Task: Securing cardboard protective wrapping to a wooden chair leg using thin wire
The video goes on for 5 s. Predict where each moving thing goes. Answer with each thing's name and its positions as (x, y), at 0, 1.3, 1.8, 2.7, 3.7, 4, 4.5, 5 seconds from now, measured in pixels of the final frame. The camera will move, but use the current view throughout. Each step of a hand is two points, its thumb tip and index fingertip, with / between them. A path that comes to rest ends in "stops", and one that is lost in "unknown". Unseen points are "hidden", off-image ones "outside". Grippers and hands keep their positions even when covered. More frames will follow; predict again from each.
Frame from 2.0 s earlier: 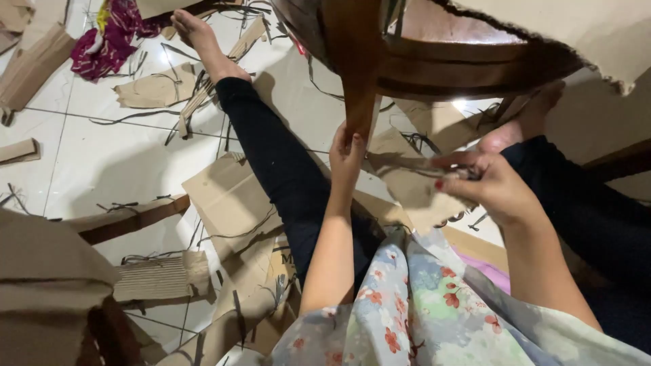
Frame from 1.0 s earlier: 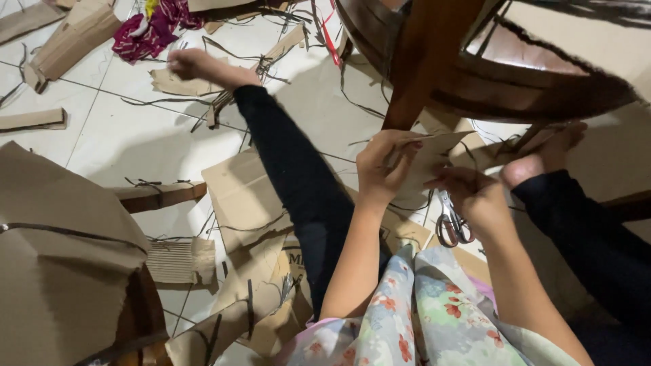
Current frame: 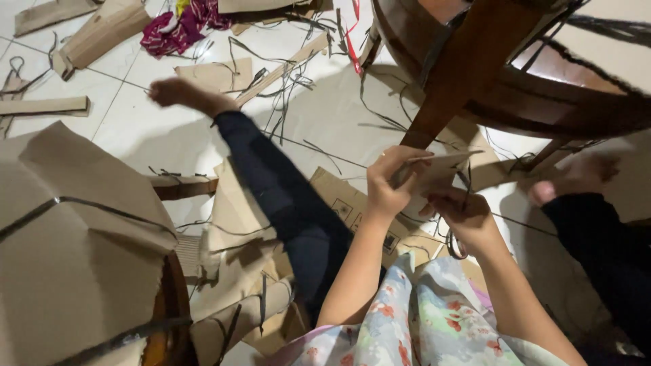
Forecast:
small brown cardboard piece: (435, 178) (436, 186) (437, 179) (438, 147) (437, 135) (438, 141) (436, 129) (438, 124)
thin black wire strip: (469, 178) (462, 189) (472, 191) hidden hidden hidden hidden hidden
left hand: (423, 158)/(432, 159) (424, 165)/(436, 170) (415, 154)/(423, 151) (422, 123)/(427, 123) (423, 118)/(420, 118) (424, 127)/(423, 124) (426, 112)/(424, 114) (429, 128)/(425, 121)
right hand: (434, 207)/(425, 200) (422, 210)/(414, 201) (438, 210)/(428, 199) (440, 271)/(437, 267) (427, 155)/(470, 125) (422, 156)/(471, 128) (430, 140)/(462, 116) (433, 136)/(454, 114)

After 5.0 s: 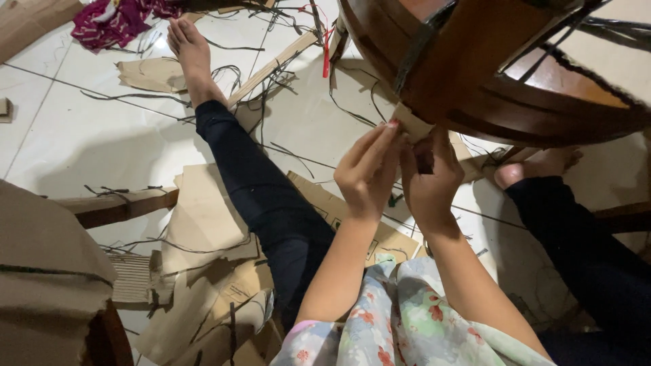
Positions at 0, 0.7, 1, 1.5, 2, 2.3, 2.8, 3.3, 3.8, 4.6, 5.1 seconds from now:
small brown cardboard piece: (411, 128) (413, 131) (411, 132) (408, 130) (404, 131) (404, 131) (403, 132) (404, 131) (394, 145) (393, 142) (409, 125)
thin black wire strip: hidden (455, 169) (461, 154) (482, 170) (480, 207) (477, 205) (457, 201) (424, 145) (411, 133) (390, 113) (430, 142)
left hand: (401, 133)/(397, 127) (410, 141)/(394, 129) (411, 143)/(391, 130) (412, 142)/(391, 129) (412, 140)/(386, 122) (411, 138)/(386, 122) (413, 139)/(386, 122) (407, 137)/(388, 122) (392, 127)/(372, 109) (380, 122)/(381, 117) (420, 140)/(416, 135)
right hand: (406, 140)/(427, 117) (473, 179)/(471, 172) (505, 178)/(513, 178) (503, 182)/(487, 191) (462, 200)/(482, 169) (478, 195)/(469, 187) (468, 157)/(464, 139) (423, 153)/(427, 122) (392, 128)/(421, 106) (389, 125)/(410, 117) (415, 133)/(418, 140)

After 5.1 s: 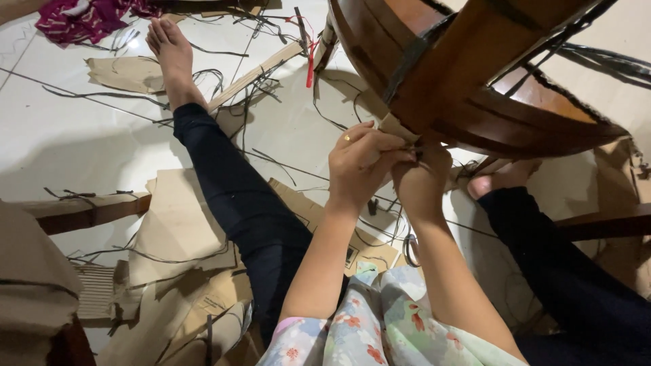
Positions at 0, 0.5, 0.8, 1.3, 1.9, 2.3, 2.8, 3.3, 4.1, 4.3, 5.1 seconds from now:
thin black wire strip: (415, 150) (429, 161) (433, 154) (415, 150) (409, 152) (400, 145) (402, 154) (393, 151) (401, 150) (408, 150) (408, 148)
left hand: (408, 148)/(404, 143) (414, 155)/(412, 154) (412, 155)/(415, 155) (412, 153)/(413, 150) (404, 159)/(410, 160) (398, 160)/(403, 162) (395, 159)/(399, 160) (376, 139)/(385, 145) (384, 149)/(395, 152) (389, 147)/(405, 152) (400, 151)/(410, 151)
right hand: (399, 142)/(402, 149) (405, 173)/(409, 173) (409, 168)/(409, 169) (416, 161)/(418, 156) (409, 157)/(403, 155) (407, 159)/(404, 143) (409, 149)/(408, 160) (418, 160)/(408, 177) (421, 141)/(422, 151) (441, 146)/(430, 159) (408, 160)/(407, 157)

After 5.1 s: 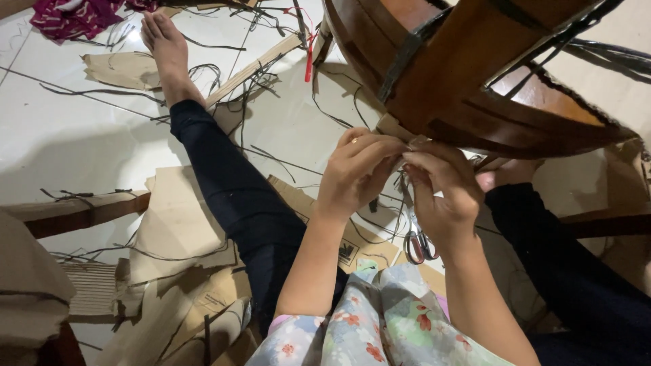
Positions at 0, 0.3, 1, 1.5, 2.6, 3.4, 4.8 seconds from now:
thin black wire strip: (407, 147) (406, 151) (403, 145) (396, 143) (396, 142) (391, 155) (396, 144)
left hand: (399, 150)/(409, 150) (392, 147)/(405, 147) (394, 138)/(400, 134) (390, 150)/(389, 134) (398, 153)/(364, 101) (381, 164)/(355, 151) (329, 178)/(323, 169)
right hand: (407, 159)/(405, 156) (414, 152)/(407, 158) (414, 154)/(405, 146) (407, 148)/(402, 144) (398, 150)/(402, 150) (396, 152)/(408, 152) (373, 238)/(368, 235)

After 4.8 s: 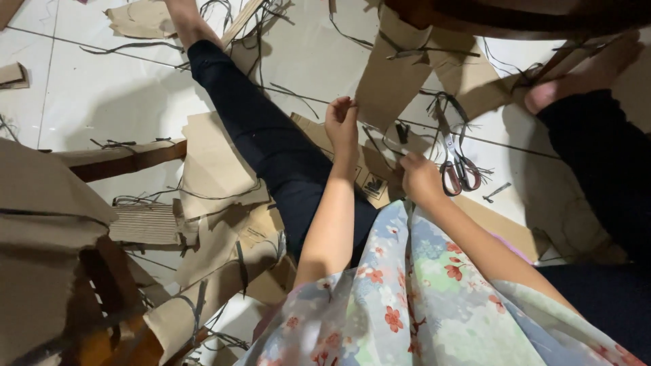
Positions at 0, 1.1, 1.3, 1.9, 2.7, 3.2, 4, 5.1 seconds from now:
small brown cardboard piece: (392, 76) (394, 63) (397, 66) (399, 58) (397, 62) (391, 60) (395, 56) (399, 48)
thin black wire strip: (392, 148) (448, 65) (430, 70) (388, 72) (341, 73) (351, 80) (421, 90) (394, 86)
left hand: (356, 107)/(349, 98) (386, 99)/(358, 83) (386, 99)/(359, 82) (389, 97)/(362, 83) (360, 50)/(364, 32) (349, 77)/(350, 89) (396, 87)/(397, 87) (392, 83)/(401, 89)
right hand: (408, 169)/(403, 167) (454, 76)/(448, 70) (438, 68)/(435, 66) (382, 82)/(411, 50) (377, 66)/(400, 60) (374, 65)/(400, 67) (428, 106)/(423, 104) (392, 98)/(395, 86)

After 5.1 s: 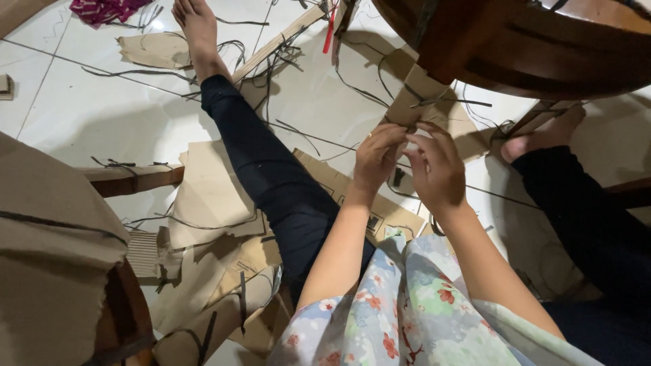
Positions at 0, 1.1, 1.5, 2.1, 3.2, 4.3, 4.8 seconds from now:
thin black wire strip: (407, 135) (400, 134) (389, 134) (389, 137) (388, 133) (394, 137) (390, 132)
left hand: (404, 133)/(411, 138) (395, 127)/(394, 118) (394, 135)/(391, 125) (399, 135)/(396, 125) (392, 130)/(387, 116) (403, 141)/(400, 138) (391, 133)/(387, 135)

